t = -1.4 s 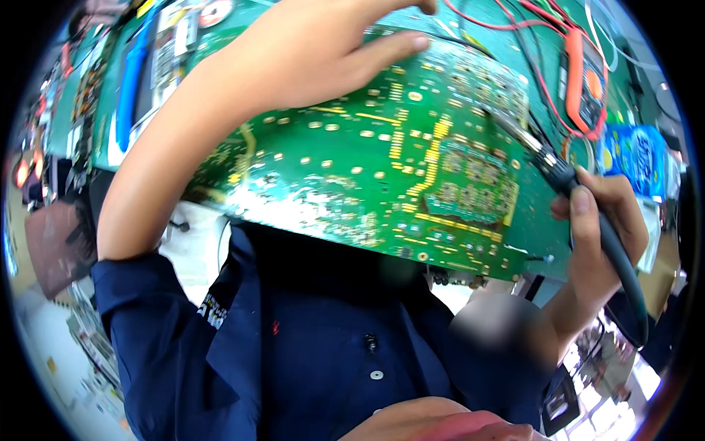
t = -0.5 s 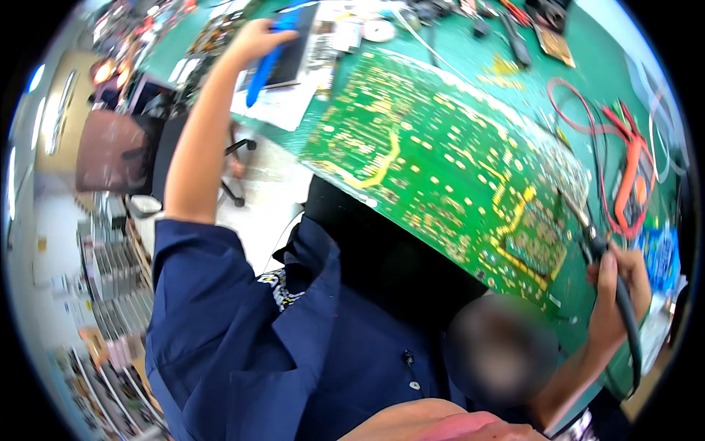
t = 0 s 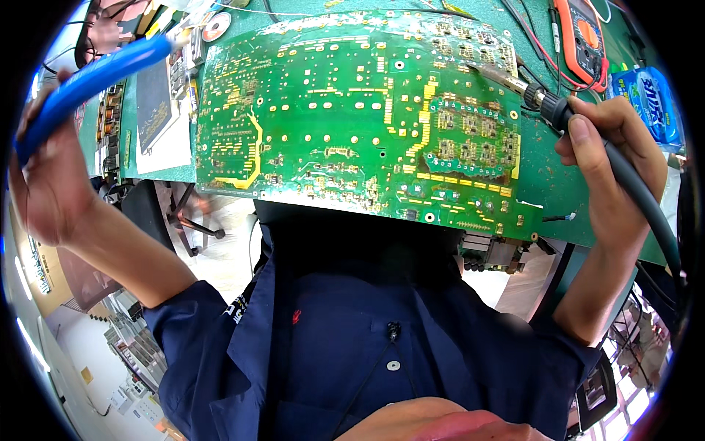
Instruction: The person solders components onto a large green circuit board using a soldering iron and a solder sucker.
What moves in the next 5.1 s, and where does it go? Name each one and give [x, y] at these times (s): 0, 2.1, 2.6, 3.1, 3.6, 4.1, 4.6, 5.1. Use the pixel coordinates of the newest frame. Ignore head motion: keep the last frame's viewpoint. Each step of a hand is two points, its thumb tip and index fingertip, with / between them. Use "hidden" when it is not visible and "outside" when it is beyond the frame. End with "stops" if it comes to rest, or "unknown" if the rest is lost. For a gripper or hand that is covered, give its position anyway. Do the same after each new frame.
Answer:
black-handled soldering iron: [555, 109] [555, 105] [554, 106] [556, 107] [556, 108] [558, 109] [555, 129] [580, 126]
blue solder sucker: [61, 105] hidden [454, 24] [458, 24] [456, 23] [435, 11] outside outside
right hand: [576, 119]/[569, 103] [576, 112]/[571, 96] [572, 115]/[568, 102] [574, 114]/[567, 102] [575, 116]/[567, 103] [575, 119]/[571, 105] [570, 163]/[573, 126] [618, 174]/[614, 116]

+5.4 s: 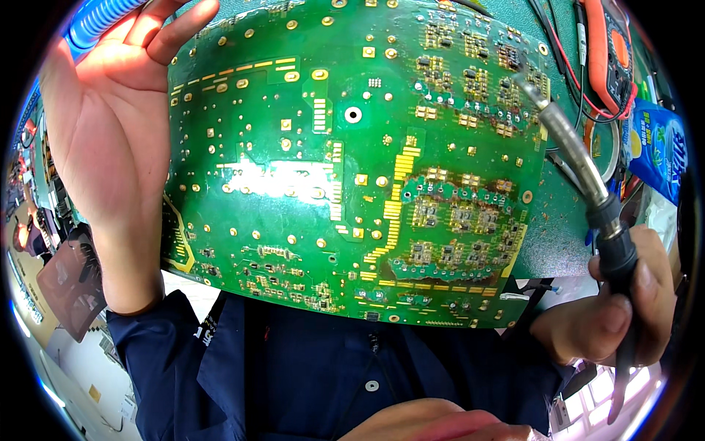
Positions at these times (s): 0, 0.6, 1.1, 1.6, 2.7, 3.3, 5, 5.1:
black-handled soldering iron: [611, 234] [610, 228] [599, 232] [650, 238] [627, 280] hidden hidden hidden
blue solder sucker: [94, 22] [93, 22] [99, 21] [87, 33] outside outside [92, 118] [107, 112]
right hand: [609, 326]/[637, 252] [628, 313]/[648, 236] [601, 305]/[624, 243] [651, 312]/[659, 235] [639, 357]/[671, 286] unknown

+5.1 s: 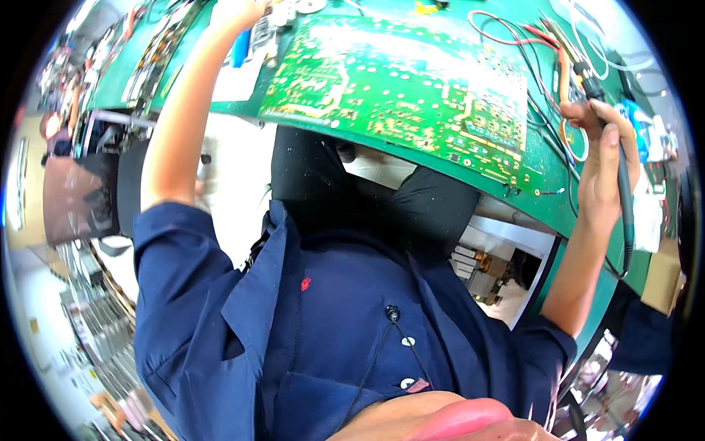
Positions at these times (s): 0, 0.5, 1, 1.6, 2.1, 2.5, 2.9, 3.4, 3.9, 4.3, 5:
black-handled soldering iron: [594, 92] [588, 80] [592, 96] [587, 95] [582, 87] [589, 92] [599, 95] [575, 121] [552, 120] stops
blue solder sucker: [241, 44] [234, 22] stops
thin solder wire: hidden [421, 18] hidden hidden [450, 22] [455, 30] [460, 38] [467, 49] [471, 54] [480, 55] [474, 57]
left hand: [268, 1]/outside [430, 26]/[425, 28] [430, 26]/[422, 30] [430, 17]/[397, 24] [454, 15]/[444, 6] [460, 27]/[432, 32] [445, 9]/[435, 12] [455, 39]/[459, 39] [458, 46]/[466, 44] [465, 50]/[473, 47] [462, 52]/[468, 48]
right hand: [612, 130]/[591, 96] [617, 129]/[593, 84] [640, 168]/[602, 97] [636, 154]/[597, 95] [629, 144]/[592, 90] [632, 160]/[597, 97] [642, 170]/[601, 103] [606, 137]/[595, 115] [560, 136]/[566, 119] stops

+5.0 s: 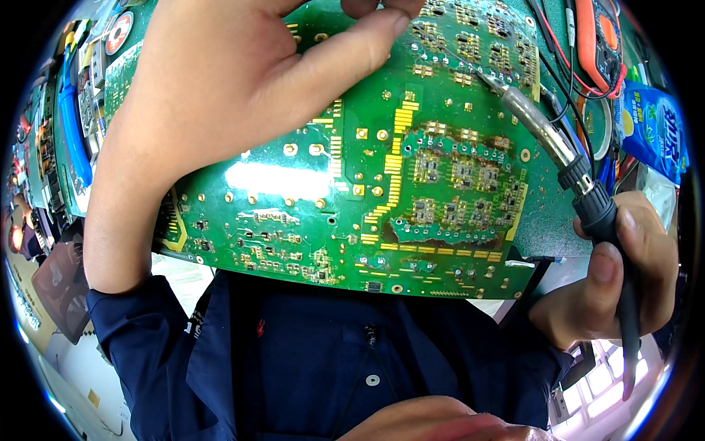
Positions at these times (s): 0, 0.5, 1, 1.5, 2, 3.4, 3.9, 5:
black-handled soldering iron: [594, 205] [599, 198] [599, 196] [599, 191] [602, 193] [603, 192] [601, 196] [590, 160]
thin solder wire: [419, 26] [418, 20] [400, 16] [384, 7] hidden hidden hidden outside
left hand: [384, 17]/[398, 4] [379, 0]/outside outside outside outside outside outside unknown
right hand: [599, 261]/[622, 211] [611, 243]/[630, 196] [617, 243]/[629, 196] [618, 234]/[628, 186] [619, 236]/[627, 190] [629, 231]/[630, 185] [623, 242]/[628, 198] [616, 188]/[618, 171]

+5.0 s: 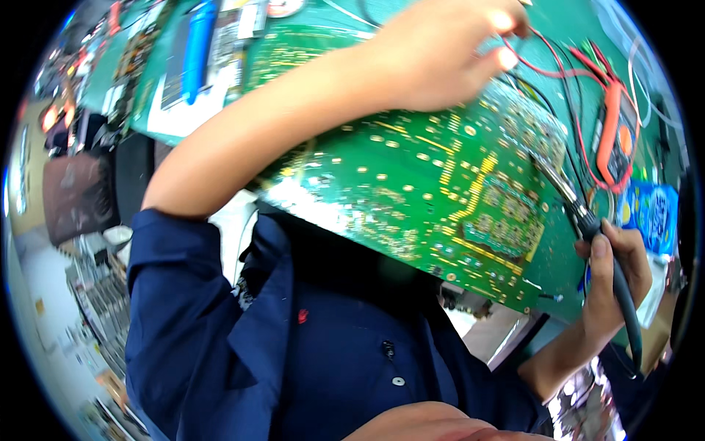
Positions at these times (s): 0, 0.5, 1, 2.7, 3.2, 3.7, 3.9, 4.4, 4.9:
black-handled soldering iron: [585, 220] [586, 209] [584, 206] [587, 216] [588, 212] [586, 202] [587, 208] [586, 207] [586, 222]
blue solder sucker: [199, 39] [199, 39] [203, 35] hidden hidden [540, 129] [537, 128] [542, 123] [281, 18]
thin solder wire: [509, 40] outside [349, 4] hidden hidden hidden hidden hidden hidden
left hand: [511, 60]/[522, 32] outside [220, 12]/[201, 27] unknown
right hand: [600, 239]/[603, 229] [602, 222]/[601, 217] [600, 219]/[600, 215] [601, 228]/[600, 214] [603, 221]/[598, 208] [605, 212]/[598, 205] [602, 217]/[594, 211] [599, 216]/[594, 205] [599, 239]/[603, 220]

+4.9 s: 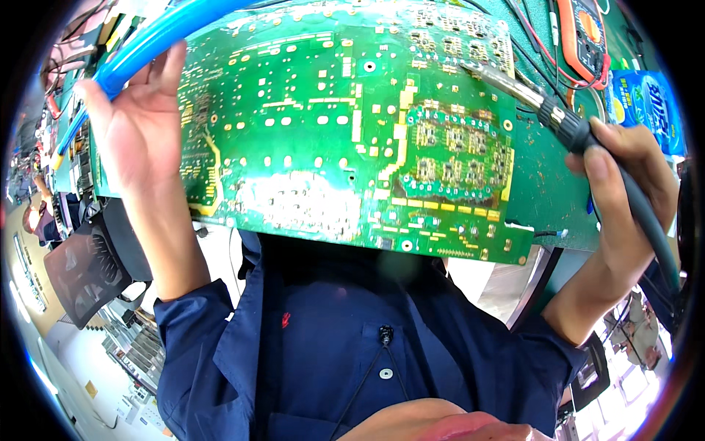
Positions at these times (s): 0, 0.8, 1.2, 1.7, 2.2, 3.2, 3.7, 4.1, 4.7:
black-handled soldering iron: [573, 130] [655, 132] hidden [666, 172] [568, 347] [607, 117] [596, 106] [592, 118] [518, 152]
blue solder sucker: [123, 66] [58, 101] [31, 249] [388, 235] [332, 221] [114, 73] stops
left hand: [69, 100]/[112, 40] [26, 175]/[38, 114] [27, 215]/[30, 207] [357, 207]/[375, 184] [489, 265]/[502, 230] [123, 72]/[103, 67] [115, 79]/[97, 85] [110, 93]/[103, 87] [112, 88]/[106, 82]

